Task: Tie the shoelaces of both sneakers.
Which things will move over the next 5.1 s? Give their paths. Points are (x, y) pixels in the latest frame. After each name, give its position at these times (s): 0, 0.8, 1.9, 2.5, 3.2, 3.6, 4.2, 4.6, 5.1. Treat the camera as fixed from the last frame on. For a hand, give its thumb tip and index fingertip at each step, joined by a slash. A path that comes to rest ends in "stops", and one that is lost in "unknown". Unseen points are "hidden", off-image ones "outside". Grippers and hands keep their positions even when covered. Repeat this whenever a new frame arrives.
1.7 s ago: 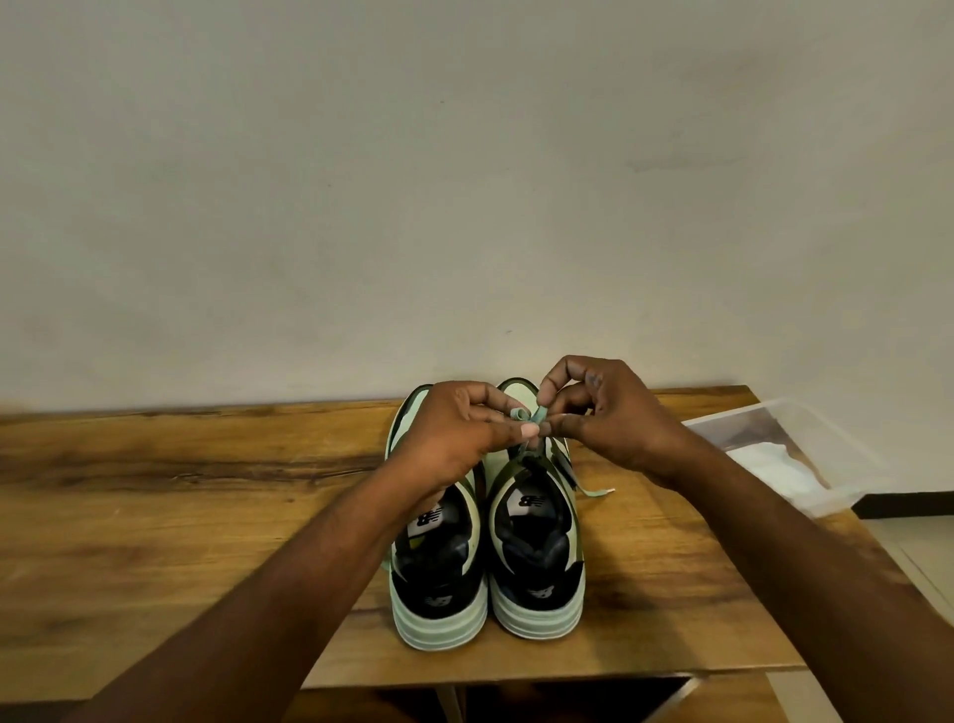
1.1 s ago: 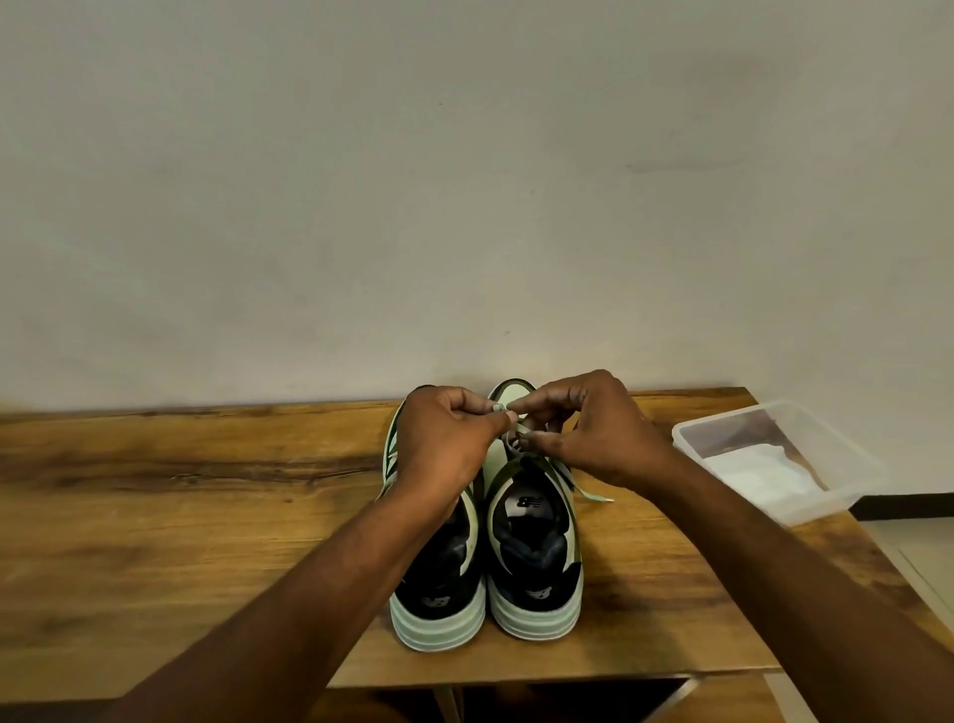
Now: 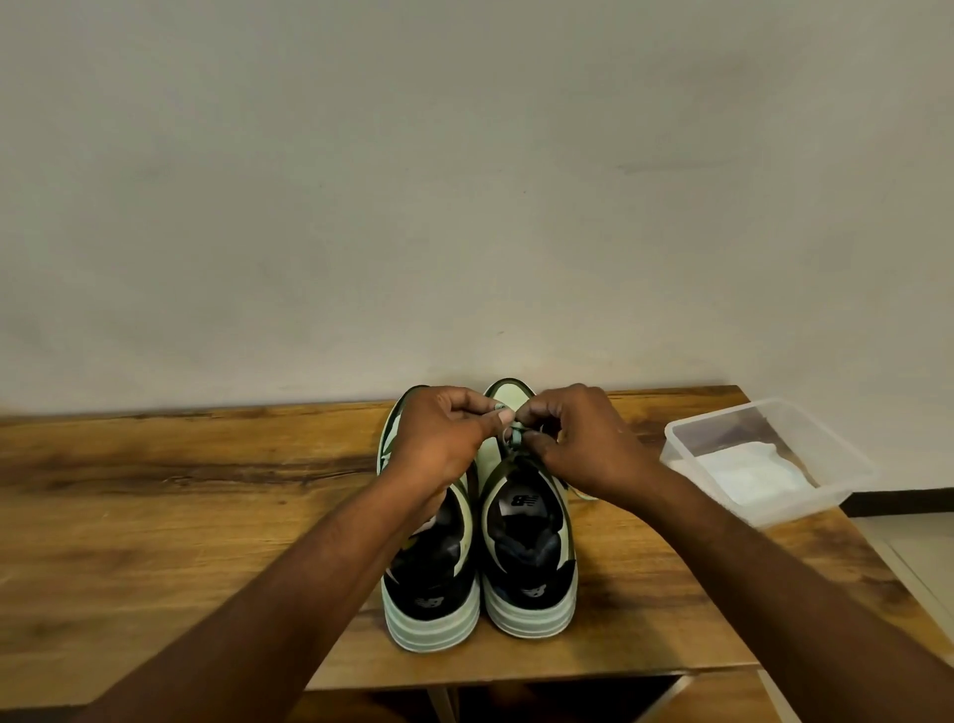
green and black sneaker: (526, 523) (526, 523) (526, 523) (535, 525) (601, 539) (622, 534) (601, 529) stops
green and black sneaker: (434, 537) (434, 537) (434, 537) (434, 537) (434, 537) (434, 537) (434, 537) (383, 520) (454, 512)
pale green shoelace: (514, 432) (514, 432) (528, 460) (532, 461) (605, 473) (620, 469) (555, 466) stops
pale green shoelace: hidden hidden hidden hidden (403, 474) (403, 474) (403, 474) (417, 469) (478, 463)
left hand: (509, 416)/(502, 416) (502, 410)/(494, 415) (476, 419)/(472, 431) (505, 435)/(475, 447) (574, 476)/(569, 466) (601, 489)/(586, 470) (461, 393)/(460, 374) (403, 455)/(404, 483) (461, 457)/(451, 446)
right hand: (518, 438)/(501, 432) (518, 436)/(513, 423) (586, 495)/(574, 484) (536, 454)/(547, 444) (600, 456)/(615, 461) (601, 452)/(625, 460) (531, 423)/(540, 404) (413, 491)/(424, 442) (486, 482)/(489, 444)

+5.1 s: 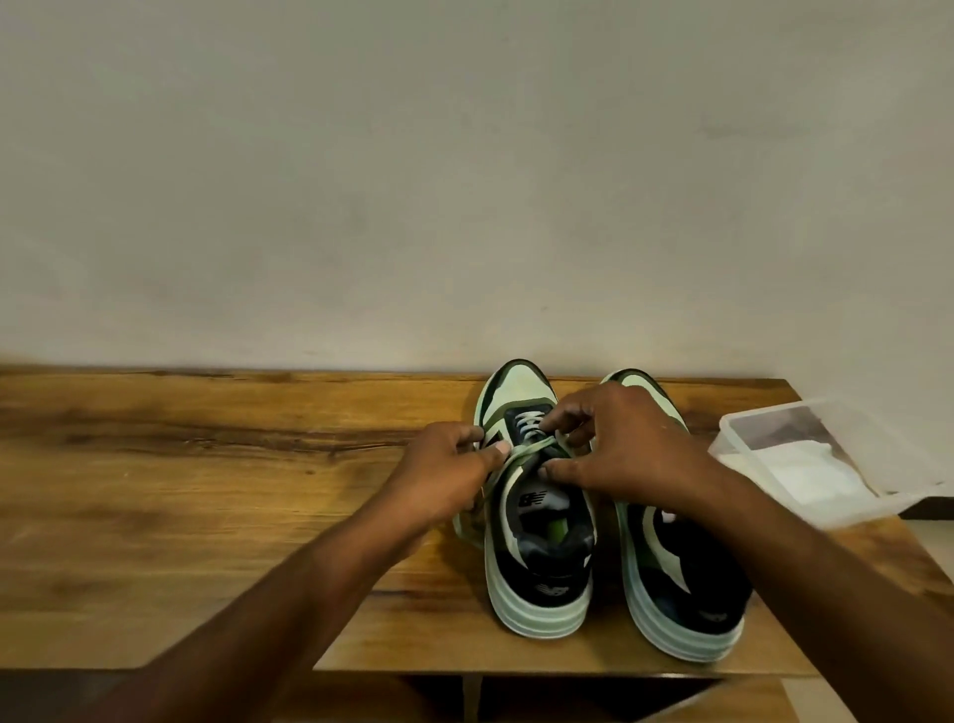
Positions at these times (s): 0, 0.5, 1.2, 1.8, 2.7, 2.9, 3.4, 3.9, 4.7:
green and black sneaker: (534, 504) (552, 497) stops
pale green shoelace: (525, 446) (516, 455) (527, 421) (536, 438) (538, 441) (541, 436) (542, 420) (544, 404) (550, 358)
left hand: (505, 438)/(491, 426) (496, 481)/(487, 471) (494, 394)/(490, 415) (432, 343)/(443, 341) (542, 459)/(528, 438) (540, 459)/(527, 444) (541, 435)/(531, 426) (544, 411)/(526, 402) (549, 366)/(529, 349)
right hand: (535, 467)/(538, 426) (539, 460)/(534, 449) (573, 381)/(560, 364) (629, 344)/(626, 319) (545, 431)/(565, 443) (550, 437)/(559, 438) (553, 427)/(554, 433) (547, 409)/(544, 413) (561, 361)/(561, 356)

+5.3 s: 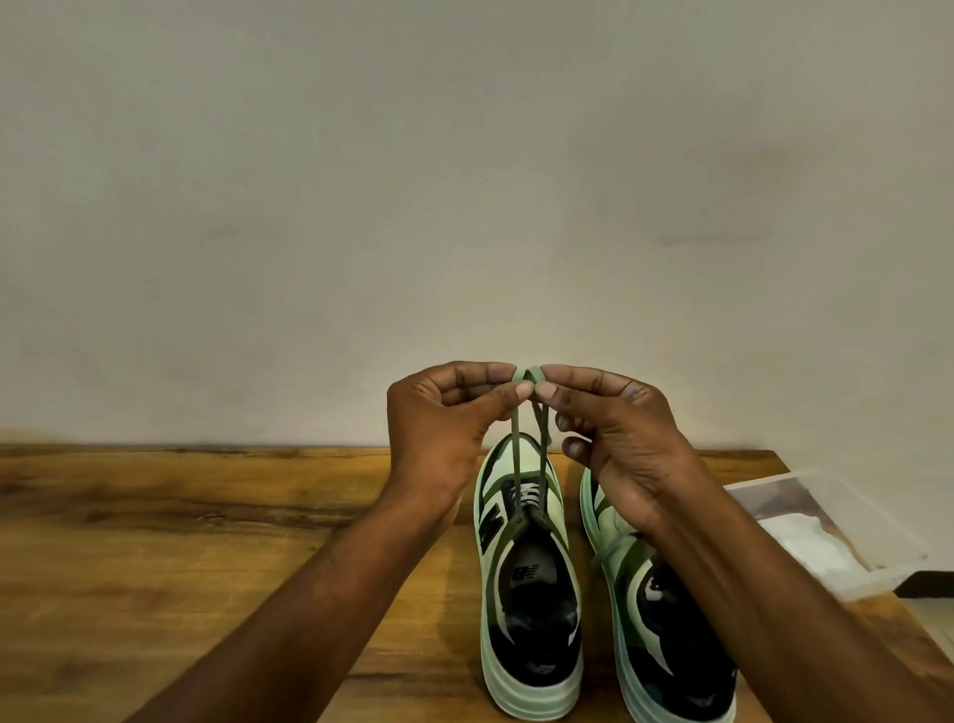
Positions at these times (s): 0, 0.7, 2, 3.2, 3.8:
pale green shoelace: (529, 398) (535, 379) (530, 321) (522, 298) (519, 309)
left hand: (528, 392)/(509, 375) (535, 333)/(501, 303) (524, 261)/(479, 209) (513, 263)/(501, 253) (513, 275)/(507, 256)
right hand: (539, 396)/(542, 380) (553, 355)/(553, 328) (556, 280)/(555, 250) (542, 280)/(541, 249) (545, 289)/(536, 271)

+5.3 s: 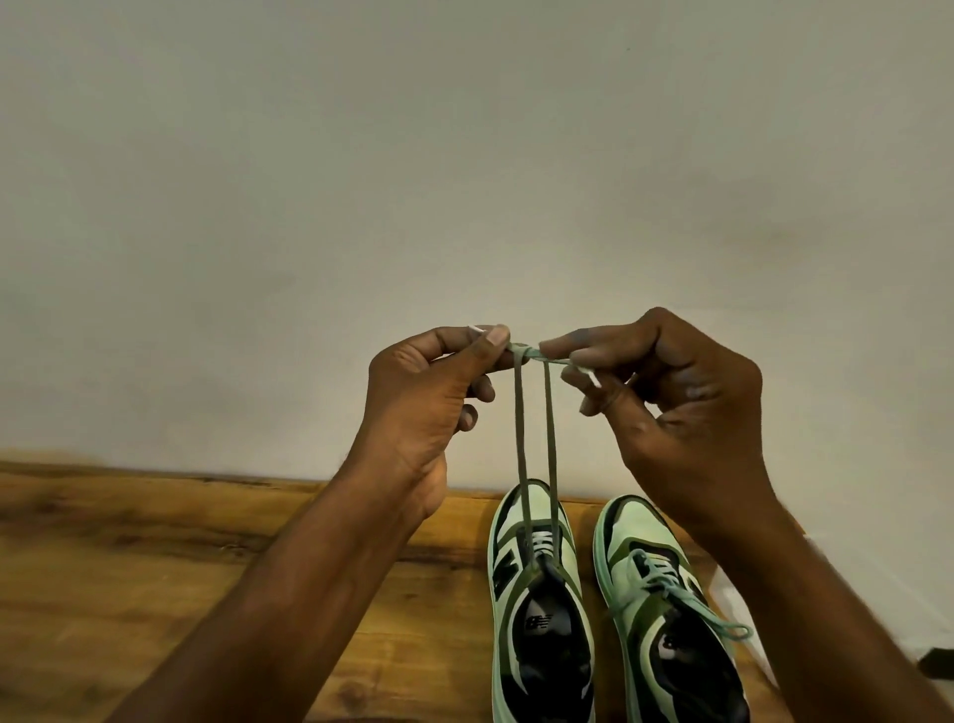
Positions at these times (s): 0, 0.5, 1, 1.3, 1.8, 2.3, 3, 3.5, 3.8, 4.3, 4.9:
pale green shoelace: (532, 358) (535, 393) (557, 435) (557, 460) (558, 499) (556, 521) (547, 555) (544, 560) stops
left hand: (498, 339)/(498, 346) (477, 362)/(480, 365) (452, 387)/(455, 391) (435, 406)/(437, 409) (395, 430)/(397, 434) (356, 450)/(357, 454) (315, 477)/(310, 481) (292, 515)/(285, 519) (332, 519)/(330, 521) (507, 567)/(505, 545) (523, 564)/(518, 571)
right hand: (578, 369)/(584, 366) (625, 359)/(635, 360) (666, 372)/(665, 371) (683, 381)/(677, 382) (694, 417)/(690, 418) (708, 427)/(705, 433) (739, 463)/(743, 471) (749, 476)/(754, 486) (730, 494)/(737, 500) (569, 579)/(574, 560) (578, 579)/(564, 570)

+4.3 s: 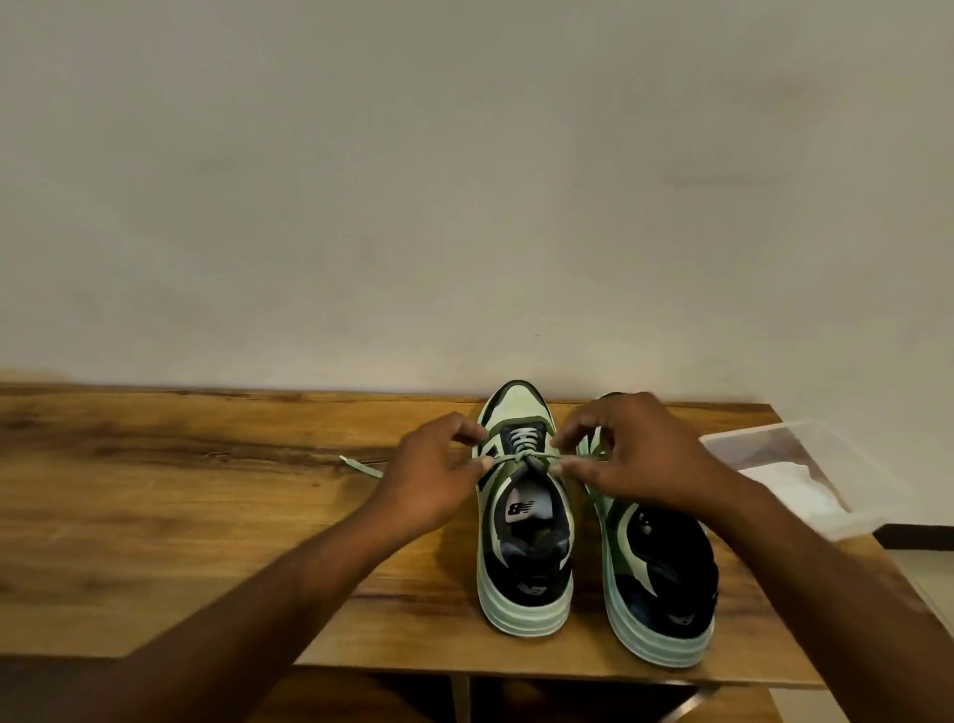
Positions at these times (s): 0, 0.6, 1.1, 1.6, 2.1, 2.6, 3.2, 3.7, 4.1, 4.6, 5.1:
pale green shoelace: (525, 456) (527, 459) (527, 461) (528, 462) (530, 460) (528, 434) (527, 418) (531, 416) (525, 423) (526, 428) (520, 432)
left hand: (489, 461)/(487, 441) (505, 458)/(500, 465) (488, 462)/(488, 467) (489, 461)/(478, 482) (488, 430)/(498, 453) (494, 412)/(504, 428) (515, 410)/(519, 410) (529, 430)/(523, 414) (527, 439)/(521, 403) (533, 443)/(525, 424) (525, 425)/(514, 422)
right hand: (550, 467)/(555, 450) (559, 468)/(546, 460) (578, 470)/(576, 467) (570, 460)/(562, 451) (571, 461)/(575, 466) (562, 432)/(550, 429) (536, 412)/(537, 410) (542, 420)/(539, 407) (542, 423)/(529, 412) (538, 429)/(536, 421) (534, 433)/(528, 415)

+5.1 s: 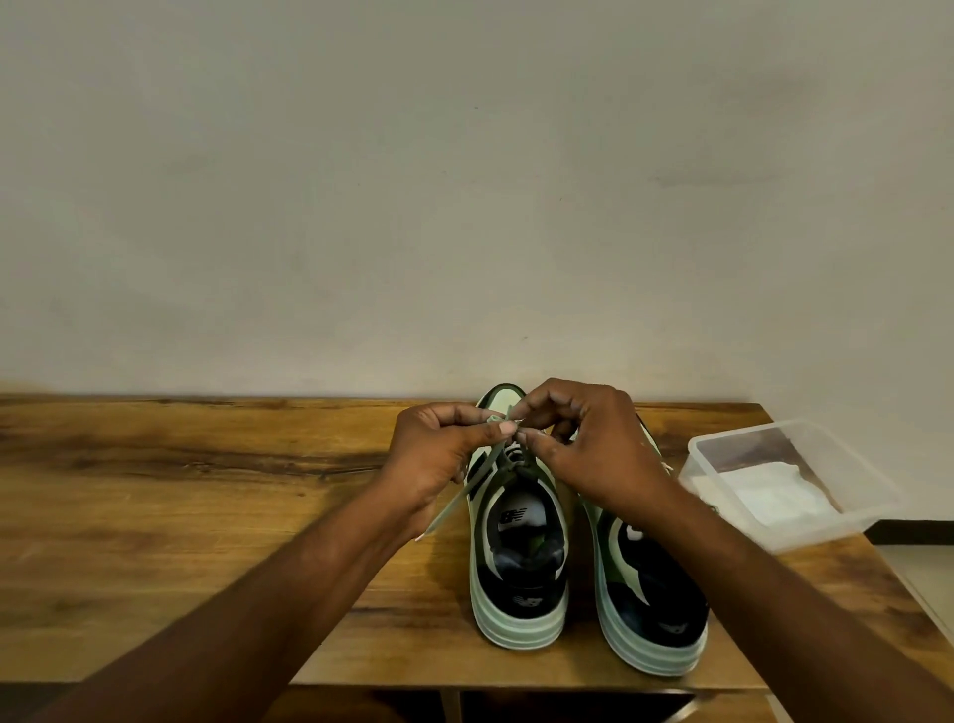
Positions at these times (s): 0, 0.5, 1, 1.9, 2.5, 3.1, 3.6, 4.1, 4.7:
pale green shoelace: (508, 435) (512, 435) (515, 440) (514, 439) (501, 442) (504, 443) (509, 447) (512, 450) (513, 457)
left hand: (514, 428)/(502, 426) (502, 426)/(496, 422) (507, 427)/(509, 420) (503, 424)/(499, 427) (501, 426)/(494, 431) (491, 420)/(496, 421) (489, 428)/(494, 422) (475, 432)/(479, 417) (460, 424)/(456, 419)
right hand: (523, 436)/(516, 418) (520, 438)/(500, 417) (533, 442)/(524, 423) (525, 442)/(520, 432) (525, 447)/(516, 435) (520, 444)/(510, 436) (531, 449)/(523, 447) (556, 459)/(546, 458) (586, 471)/(578, 478)

